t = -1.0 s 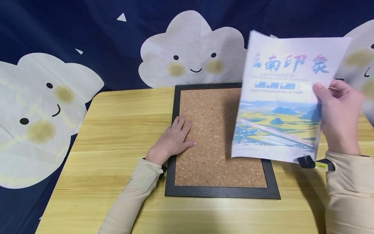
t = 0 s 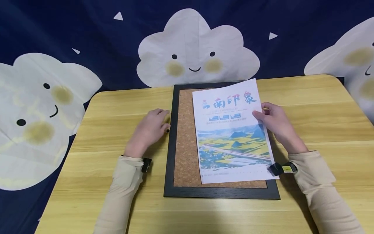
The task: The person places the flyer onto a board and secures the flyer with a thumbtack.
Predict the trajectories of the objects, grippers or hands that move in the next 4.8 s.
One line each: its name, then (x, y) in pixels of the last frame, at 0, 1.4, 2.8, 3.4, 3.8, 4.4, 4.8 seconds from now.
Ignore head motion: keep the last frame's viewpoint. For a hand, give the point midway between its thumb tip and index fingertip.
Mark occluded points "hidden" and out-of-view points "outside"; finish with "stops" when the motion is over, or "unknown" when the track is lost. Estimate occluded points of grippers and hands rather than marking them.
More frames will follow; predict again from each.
colorful printed flyer: (231, 133) (220, 135) (217, 136) stops
left hand: (169, 119) (168, 129) (176, 134) (176, 135) (176, 135) (174, 130) (169, 128)
right hand: (254, 110) (243, 117) (244, 114) (244, 119) (240, 125) stops

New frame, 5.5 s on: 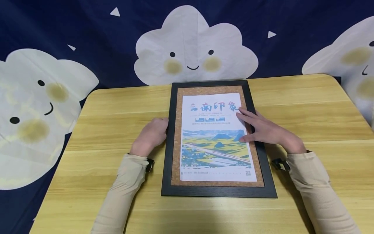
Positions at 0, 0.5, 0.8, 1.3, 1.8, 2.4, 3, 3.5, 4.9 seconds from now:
left hand: (166, 129) (164, 129) (164, 129) (165, 129) (161, 130) (157, 125) (157, 122) (161, 120) (167, 107)

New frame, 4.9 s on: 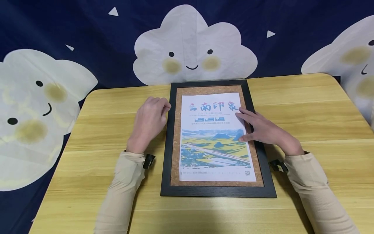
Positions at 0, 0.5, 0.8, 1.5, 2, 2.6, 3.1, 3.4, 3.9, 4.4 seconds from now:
small black thumbtack: hidden hidden hidden (186, 93) (193, 91) (199, 97) (201, 101) stops
left hand: (166, 107) (177, 100) (182, 98) (186, 92) (194, 91) (199, 97) (200, 100) stops

